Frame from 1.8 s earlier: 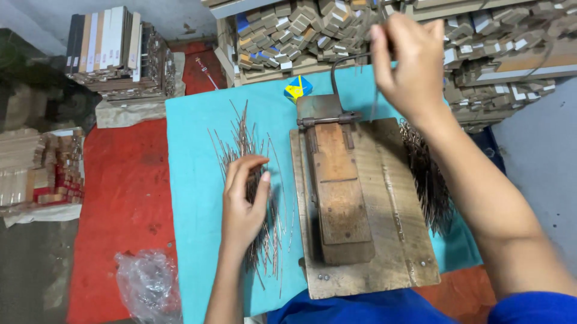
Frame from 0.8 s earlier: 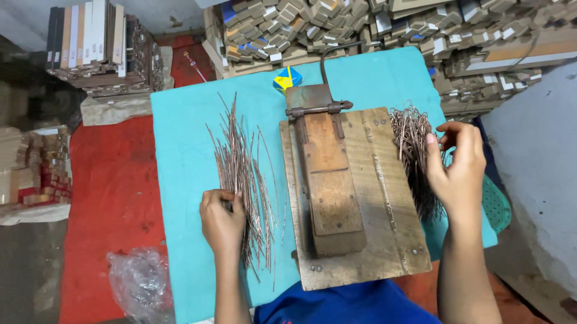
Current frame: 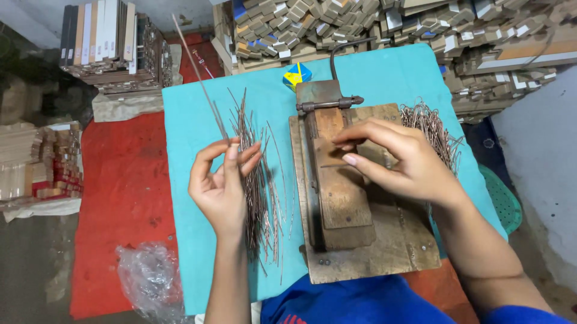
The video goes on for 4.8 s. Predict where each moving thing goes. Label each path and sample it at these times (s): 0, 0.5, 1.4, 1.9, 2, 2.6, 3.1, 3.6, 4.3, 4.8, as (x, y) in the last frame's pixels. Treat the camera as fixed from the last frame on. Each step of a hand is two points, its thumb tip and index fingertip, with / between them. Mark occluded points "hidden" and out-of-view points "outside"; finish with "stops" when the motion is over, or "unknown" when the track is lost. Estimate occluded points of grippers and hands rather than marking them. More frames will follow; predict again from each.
pair of copper wires: (209, 101) (347, 44) (359, 86) (349, 94) (349, 92) (355, 82) (339, 57) (330, 58) (324, 88) (324, 83)
left hand: (231, 150)/(230, 150) (337, 74)/(335, 71) (346, 136)/(343, 125) (343, 132)/(343, 123) (341, 131)/(342, 124) (327, 153)/(340, 139) (329, 133)/(324, 104) (316, 172)/(318, 143) (332, 192)/(340, 140) (335, 194)/(339, 139)
right hand: (347, 157)/(337, 144) (348, 59)/(338, 43) (348, 118)/(349, 114) (348, 110)/(344, 105) (345, 110)/(346, 106) (351, 93)/(345, 90) (332, 52)/(332, 52) (327, 46)/(324, 45) (317, 97)/(314, 94) (314, 71)/(336, 75)

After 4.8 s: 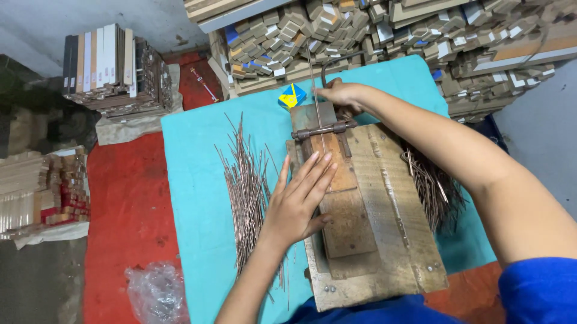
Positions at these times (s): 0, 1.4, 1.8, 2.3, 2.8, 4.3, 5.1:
bent metal lever handle: (323, 72) (432, 102) (332, 22) (342, 75) stops
pair of copper wires: (318, 112) (334, 174) (337, 173) (335, 169) (342, 63) hidden hidden
left hand: (336, 223)/(337, 166) (339, 249)/(350, 197) (340, 248)/(352, 199) (342, 240)/(352, 198) (338, 233)/(314, 187) (264, 218)/(236, 200) (257, 211)/(266, 203)
right hand: (310, 89)/(332, 91) (375, 108)/(398, 70) (320, 47)/(339, 22) (329, 157)/(348, 153) (346, 54)/(350, 62) (493, 180)/(478, 173) (438, 166)/(425, 163)

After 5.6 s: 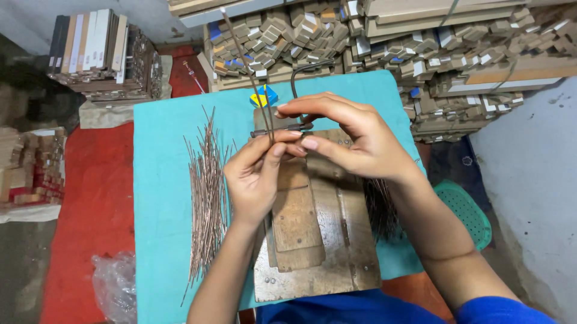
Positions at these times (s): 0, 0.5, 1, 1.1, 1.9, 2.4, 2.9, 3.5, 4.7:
bent metal lever handle: (293, 79) (293, 79) (293, 79) (293, 79) (293, 79) (293, 79) (293, 79) (290, 79) (344, 211)
pair of copper wires: (258, 95) (282, 112) (284, 112) (276, 114) (282, 66) (283, 91) (276, 121) (271, 123) (286, 174)
left hand: (283, 142)/(295, 136) (292, 138)/(300, 131) (281, 166)/(286, 156) (280, 167)/(283, 158) (257, 156)/(258, 132) (254, 181)/(258, 160) (272, 186)/(283, 153) (277, 200)/(286, 160) (271, 216)/(286, 167)
right hand: (302, 138)/(285, 109) (276, 142)/(272, 135) (273, 135)/(277, 135) (271, 135)/(273, 133) (277, 67)/(280, 60) (281, 82)/(284, 79) (276, 129)/(275, 121) (289, 84)/(306, 105) (328, 255)/(347, 238)

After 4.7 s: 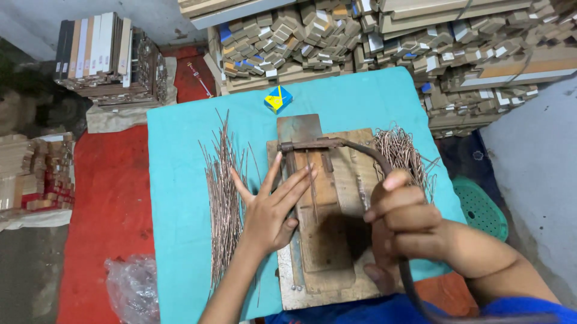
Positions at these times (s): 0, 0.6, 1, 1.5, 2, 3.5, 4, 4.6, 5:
bent metal lever handle: (397, 225) (398, 244) (331, 41) (312, 88) (320, 89) stops
pair of copper wires: (313, 180) (308, 186) (311, 180) (313, 177) (310, 160) hidden hidden hidden hidden
pair of copper wires: hidden hidden hidden hidden hidden hidden hidden (225, 174) (242, 134)
left hand: (301, 224)/(312, 172) (313, 223)/(313, 174) (315, 220)/(314, 171) (324, 216)/(318, 173) (320, 219)/(303, 158) (240, 195)/(216, 178) (231, 202)/(232, 198) (224, 188)/(217, 183) (256, 156)/(240, 146)
right hand: (372, 268)/(390, 250) (367, 259)/(396, 233) (328, 31)/outside (312, 111)/(322, 113) (303, 139)/(316, 147) (407, 180)/(414, 173) (409, 192)/(416, 179) (405, 191)/(410, 176) (360, 202)/(351, 171)

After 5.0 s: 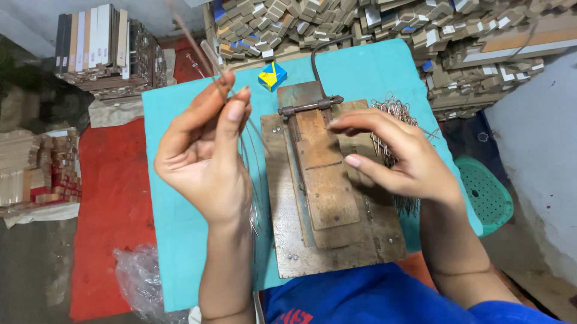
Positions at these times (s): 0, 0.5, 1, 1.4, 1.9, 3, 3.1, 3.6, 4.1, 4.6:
pair of copper wires: (221, 81) (306, 60) (350, 90) (337, 97) (330, 89) (318, 48) (312, 43) (315, 25) (302, 93) (306, 98)
left hand: (237, 105)/(220, 94) (315, 85)/(297, 77) (352, 99)/(351, 83) (342, 102)/(341, 93) (335, 103)/(334, 92) (320, 126)/(318, 122) (320, 126)/(319, 121) (284, 137)/(291, 122) (303, 166)/(309, 135) (321, 181)/(324, 141)
right hand: (348, 157)/(338, 126) (310, 134)/(296, 93) (320, 134)/(311, 130) (321, 135)/(320, 128) (351, 95)/(346, 67) (315, 73)/(317, 59) (310, 78)/(313, 60) (312, 11)/(317, 2) (297, 85)/(292, 75) (305, 62)/(324, 85)

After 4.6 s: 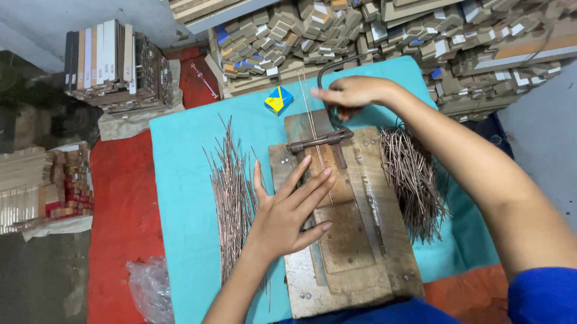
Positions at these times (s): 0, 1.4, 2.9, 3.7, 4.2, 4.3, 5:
bent metal lever handle: (320, 79) (414, 251) (318, 82) stops
pair of copper wires: (315, 137) (327, 188) (312, 151) (410, 159) hidden hidden hidden
left hand: (332, 222)/(334, 180) (319, 221)/(330, 175) (318, 184)/(312, 175) (247, 206)/(227, 191) (241, 213)/(234, 206) (241, 213)/(237, 211) (230, 205)/(223, 211)
right hand: (312, 90)/(331, 109) (377, 260)/(390, 238) (307, 124)/(296, 123) (408, 132)/(401, 132) (413, 138)/(420, 125) (415, 143)/(423, 134) (392, 176)/(392, 164)

